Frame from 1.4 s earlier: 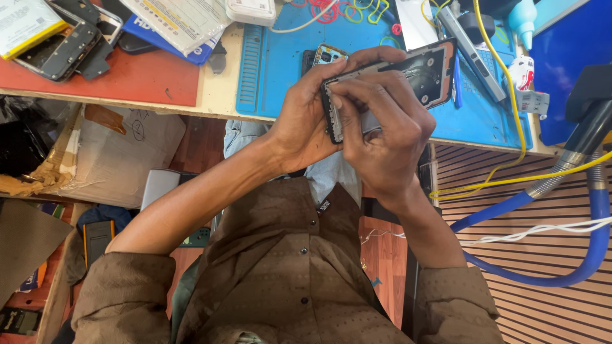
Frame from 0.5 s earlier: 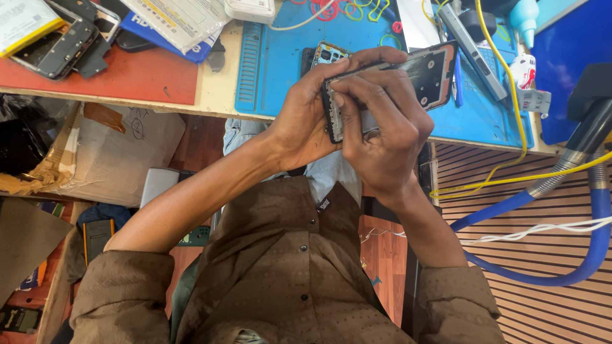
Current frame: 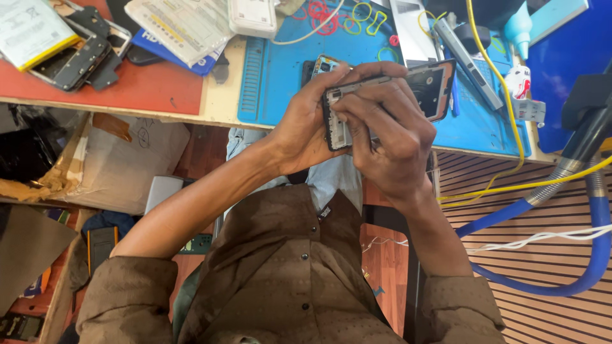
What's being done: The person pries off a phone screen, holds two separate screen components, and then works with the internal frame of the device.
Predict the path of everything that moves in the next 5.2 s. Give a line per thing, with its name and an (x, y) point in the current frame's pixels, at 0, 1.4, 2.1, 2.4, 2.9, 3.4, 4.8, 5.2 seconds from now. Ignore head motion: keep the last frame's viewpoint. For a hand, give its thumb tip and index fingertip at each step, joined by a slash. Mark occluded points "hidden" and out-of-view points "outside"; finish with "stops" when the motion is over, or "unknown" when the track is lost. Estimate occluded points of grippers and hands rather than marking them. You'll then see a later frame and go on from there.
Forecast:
phone internal frame with silver and black plate: (389, 104) (384, 123) (385, 120) stops
left hand: (346, 62)/(394, 74) (352, 67)/(397, 98) (342, 69)/(374, 104) (342, 70)/(375, 105) (341, 71)/(389, 97) (344, 66)/(378, 107) (348, 67)/(379, 104) (345, 67)/(374, 102)
right hand: (346, 109)/(339, 101) (343, 135)/(336, 126) (349, 97)/(350, 87) (346, 98)/(348, 88) (360, 123)/(357, 114) (351, 95)/(355, 90) (355, 93)/(355, 83) (349, 95)/(351, 86)

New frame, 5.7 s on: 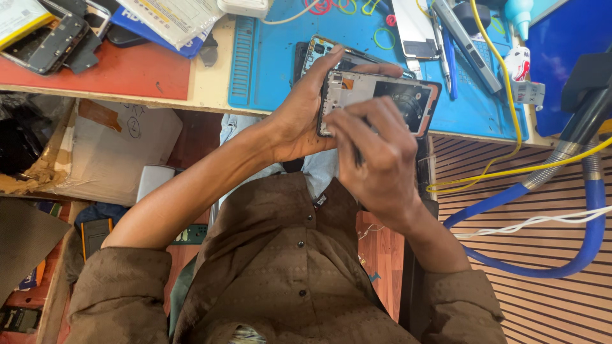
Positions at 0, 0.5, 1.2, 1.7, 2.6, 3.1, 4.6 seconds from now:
phone internal frame with silver and black plate: (379, 105) (382, 105) (380, 108) (376, 105) (379, 107) (374, 85) (343, 101)
left hand: (338, 43)/(400, 72) (337, 54)/(378, 84) (338, 54)/(371, 90) (335, 45)/(395, 74) (336, 31)/(405, 75) (289, 71)/(370, 38) (357, 75)/(354, 48)
right hand: (336, 125)/(332, 115) (350, 101)/(348, 91) (340, 94)/(341, 80) (333, 139)/(328, 127) (414, 86)/(416, 87) (435, 53)/(436, 60) (374, 73)/(386, 61)

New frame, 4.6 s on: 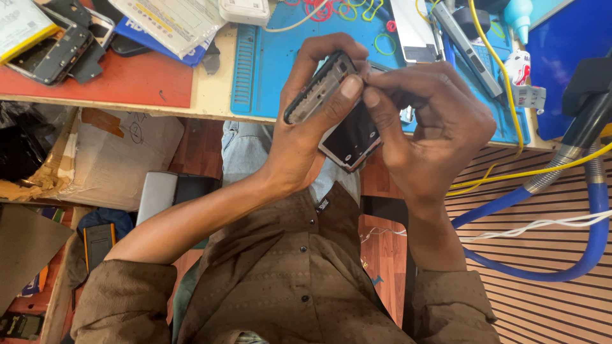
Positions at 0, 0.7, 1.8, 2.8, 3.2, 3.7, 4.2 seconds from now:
phone internal frame with silver and black plate: (339, 113) (340, 120) (341, 122) (338, 122) (341, 126) (347, 139) (343, 136)
left hand: (353, 88)/(350, 61) (246, 56)/(344, 57) (267, 63)/(335, 64) (288, 65)/(338, 77) (289, 62)/(351, 70) (304, 74)/(365, 58) (292, 68)/(366, 63)
right hand: (369, 85)/(382, 74) (324, 97)/(331, 83) (317, 96)/(322, 84) (305, 125)/(300, 110) (316, 114)/(305, 109) (345, 81)/(354, 74) (330, 86)/(337, 77)

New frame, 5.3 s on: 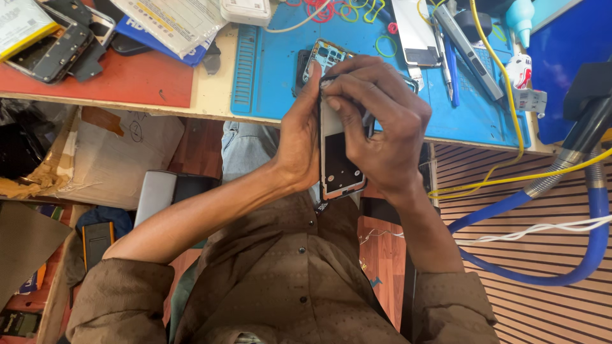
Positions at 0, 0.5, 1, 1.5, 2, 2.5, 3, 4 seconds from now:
left hand: (303, 69)/(346, 70) (308, 72)/(354, 73) (306, 55)/(371, 61) (312, 66)/(353, 69) (314, 68)/(354, 70) (316, 72)/(353, 73) (317, 73)/(360, 67) (323, 66)/(363, 71)
right hand: (333, 96)/(333, 87) (336, 87)/(341, 78) (332, 123)/(329, 115) (338, 85)/(344, 74) (340, 90)/(341, 82) (344, 79)/(350, 75) (342, 84)/(344, 72) (348, 78)/(354, 73)

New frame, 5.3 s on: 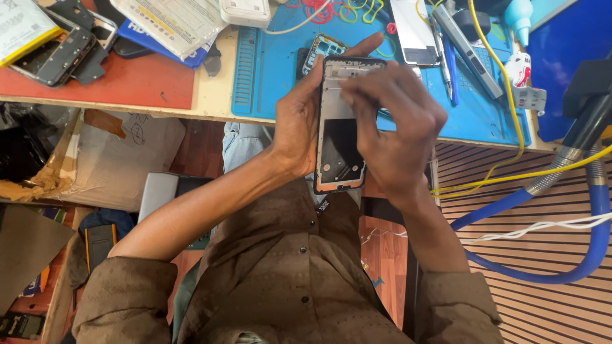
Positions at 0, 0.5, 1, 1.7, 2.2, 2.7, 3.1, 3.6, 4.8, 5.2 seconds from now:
left hand: (314, 55)/(372, 49) (312, 57)/(367, 50) (305, 52)/(366, 43) (307, 47)/(353, 41) (308, 56)/(356, 57) (307, 56)/(350, 54) (308, 55)/(358, 58) (308, 56)/(355, 53) (313, 52)/(370, 53) (314, 56)/(370, 55)
right hand: (349, 92)/(347, 87) (339, 68)/(343, 65) (329, 106)/(328, 102) (332, 73)/(336, 60) (329, 73)/(335, 60) (330, 74)/(335, 63) (331, 68)/(336, 58) (332, 66)/(339, 61) (333, 95)/(338, 86) (330, 96)/(334, 89)

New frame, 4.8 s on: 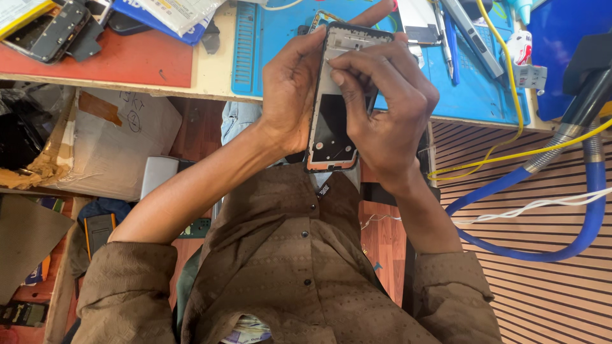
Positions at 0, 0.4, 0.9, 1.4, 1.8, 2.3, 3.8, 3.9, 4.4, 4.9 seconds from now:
phone internal frame with silver and black plate: (344, 97) (344, 97) (335, 89) (326, 74) (318, 64) (336, 86) (318, 67) (317, 67) (337, 79) (346, 96)
left hand: (314, 27)/(372, 29) (315, 32)/(372, 31) (302, 23)/(357, 7) (283, 4)/outside outside (301, 16)/(360, 10) outside/(335, 4) outside/(334, 11) (296, 6)/(358, 10) (311, 30)/(361, 21)
right hand: (334, 72)/(339, 62) (331, 73)/(336, 65) (317, 106)/(315, 96) (311, 133)/(306, 124) (309, 150)/(298, 141) (321, 73)/(329, 67) (308, 148)/(300, 140) (308, 150)/(298, 142) (332, 81)/(333, 72) (335, 65)/(340, 49)

